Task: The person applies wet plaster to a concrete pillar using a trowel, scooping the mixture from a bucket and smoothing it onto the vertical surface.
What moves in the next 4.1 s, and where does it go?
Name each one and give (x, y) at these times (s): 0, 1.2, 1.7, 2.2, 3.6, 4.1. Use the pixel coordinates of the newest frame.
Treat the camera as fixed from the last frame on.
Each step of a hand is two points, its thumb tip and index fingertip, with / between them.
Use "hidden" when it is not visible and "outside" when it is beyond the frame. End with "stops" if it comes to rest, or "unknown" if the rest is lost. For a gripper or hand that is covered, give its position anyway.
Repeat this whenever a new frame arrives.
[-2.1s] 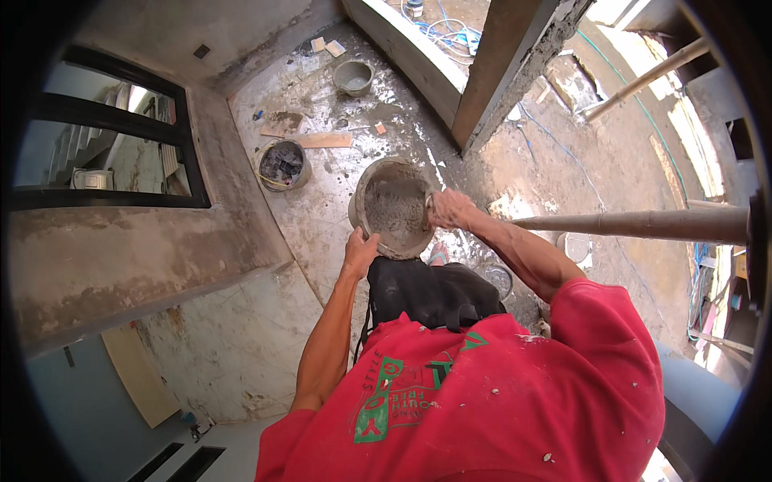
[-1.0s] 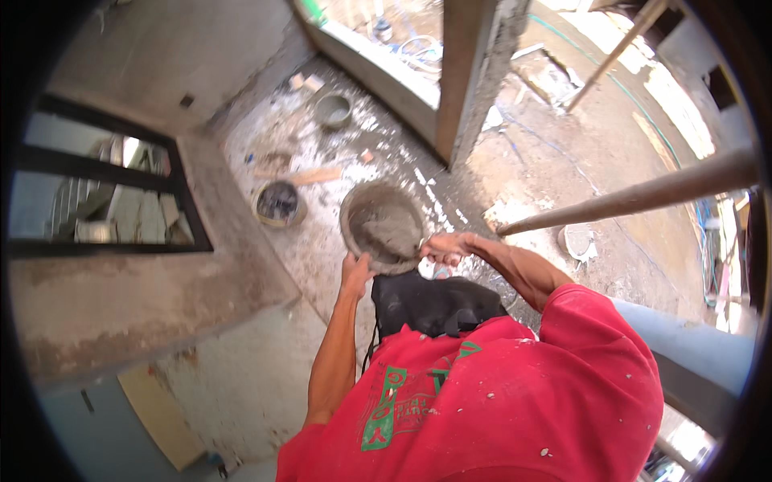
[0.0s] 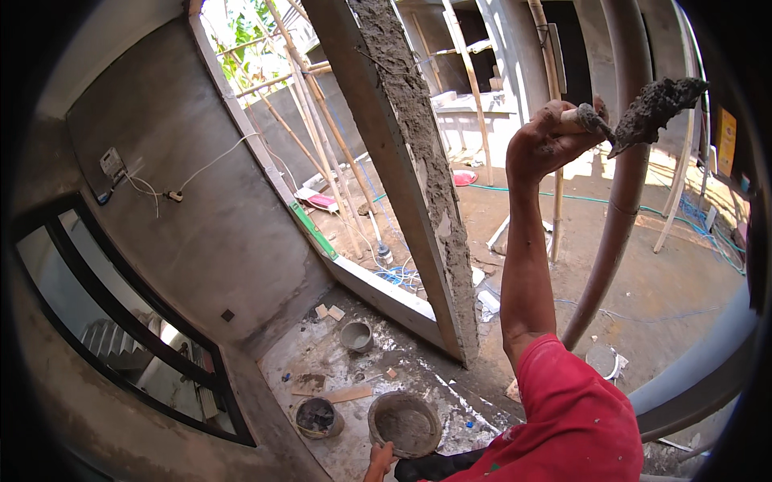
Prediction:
gray plaster bucket: (404, 424) (426, 417) (406, 416) (400, 422) (409, 417) (410, 405)
pointed trowel with pale handle: (639, 118) (440, 431) (419, 414) (521, 191) (425, 402) (427, 412)
left hand: (391, 444)/(388, 441) (410, 445)/(409, 438) (399, 442)/(399, 438) (387, 442)/(385, 437) (391, 433)/(392, 428) (393, 423)/(396, 416)
right hand: (553, 112)/(584, 99) (448, 437)/(453, 432) (447, 424)/(454, 430) (488, 237)/(491, 217) (451, 409)/(451, 402) (452, 419)/(457, 416)

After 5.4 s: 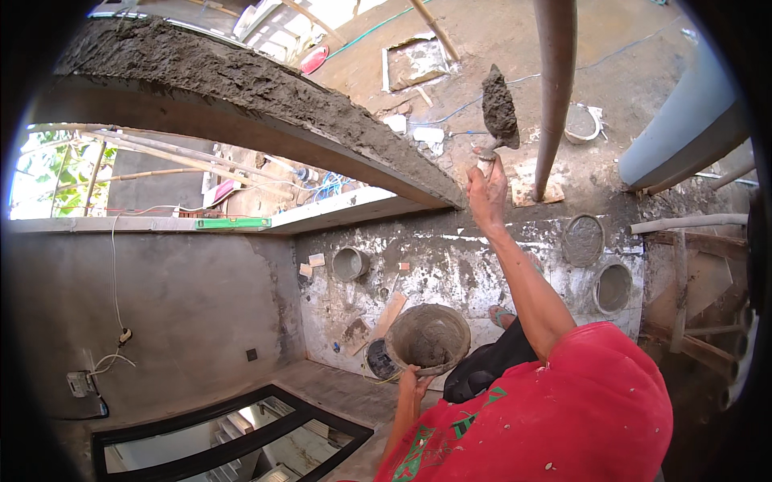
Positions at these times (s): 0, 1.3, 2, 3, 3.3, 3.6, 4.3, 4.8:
gray plaster bucket: (428, 339) (445, 291) (432, 285) (471, 348) (474, 328) (471, 287) (455, 252) (460, 285)
pointed trowel with pale handle: (498, 123) (456, 279) (439, 291) (503, 182) (454, 232) (486, 259) (468, 261) (505, 181)
left hand: (415, 367)/(417, 362) (425, 320)/(425, 312) (423, 324)/(420, 312) (456, 376)/(453, 369) (458, 358)/(456, 353) (459, 317)/(457, 312) (447, 284)/(445, 277) (451, 312)/(448, 305)
right hand: (469, 172)/(469, 162) (481, 303)/(484, 298) (478, 307)/(486, 307) (482, 195)/(487, 193) (447, 254)/(452, 249) (507, 273)/(508, 263) (497, 269)/(501, 270) (505, 207)/(502, 207)

